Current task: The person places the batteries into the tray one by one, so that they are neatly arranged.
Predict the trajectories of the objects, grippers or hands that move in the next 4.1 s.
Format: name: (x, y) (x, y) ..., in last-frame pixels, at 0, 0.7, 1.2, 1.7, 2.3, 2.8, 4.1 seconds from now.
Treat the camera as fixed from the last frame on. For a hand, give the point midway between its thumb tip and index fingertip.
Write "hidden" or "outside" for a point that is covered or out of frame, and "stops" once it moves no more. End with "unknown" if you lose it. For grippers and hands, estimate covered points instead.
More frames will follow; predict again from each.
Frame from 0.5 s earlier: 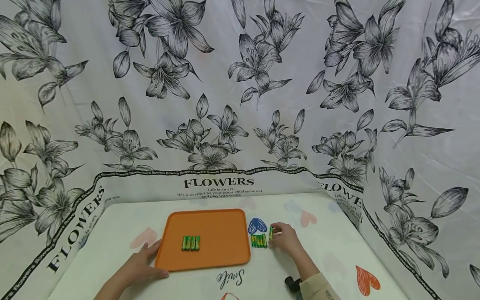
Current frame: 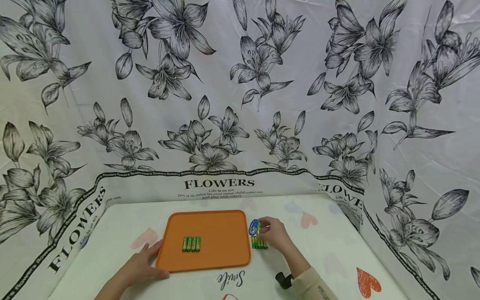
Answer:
green battery: (259, 227) (231, 224) (213, 230) (203, 240) stops
right hand: (252, 231) (224, 226) (205, 234) (195, 243) (193, 245) (200, 235) (251, 238)

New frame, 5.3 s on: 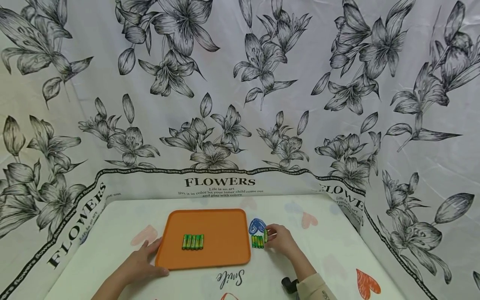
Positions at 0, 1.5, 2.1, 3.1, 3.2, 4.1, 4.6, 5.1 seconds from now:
green battery: (266, 237) (216, 232) (206, 239) stops
right hand: (259, 239) (208, 236) (198, 243) (209, 231) (212, 230) (254, 241) (255, 245) (255, 240)

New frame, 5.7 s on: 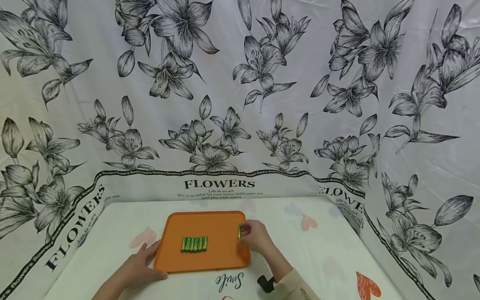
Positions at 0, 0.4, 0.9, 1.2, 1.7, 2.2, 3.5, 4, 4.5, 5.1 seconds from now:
slim green battery: (240, 233) (218, 237) (209, 242) stops
slim green battery: (258, 243) (258, 243) (258, 243) (258, 243) (258, 243) hidden (258, 244) (253, 236) (232, 234) (214, 241)
right hand: (233, 237) (211, 241) (201, 246) (201, 246) (214, 238) (234, 233) (252, 247) (246, 239) (225, 238) (206, 246)

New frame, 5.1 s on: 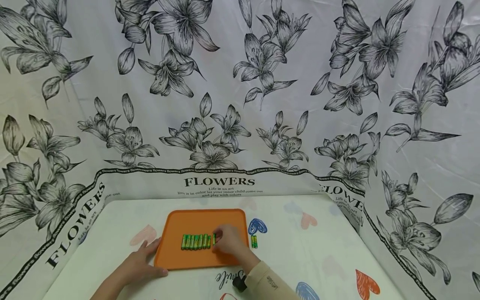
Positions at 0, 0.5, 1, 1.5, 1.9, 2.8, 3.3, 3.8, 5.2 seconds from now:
slim green battery: (256, 242) (256, 242) (256, 242) (256, 242) (256, 242) (257, 239) (247, 232) (232, 229) (216, 241)
right hand: (206, 244) (205, 243) (221, 239) (241, 234) (249, 242) (251, 243) (240, 235) (224, 234) (213, 239)

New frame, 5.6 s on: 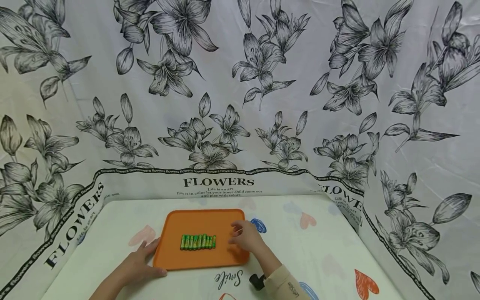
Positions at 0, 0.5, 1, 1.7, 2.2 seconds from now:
slim green battery: (252, 243) (252, 243) (253, 241) (250, 233) hidden
right hand: (224, 235) (244, 233) (246, 243) (244, 237) unknown

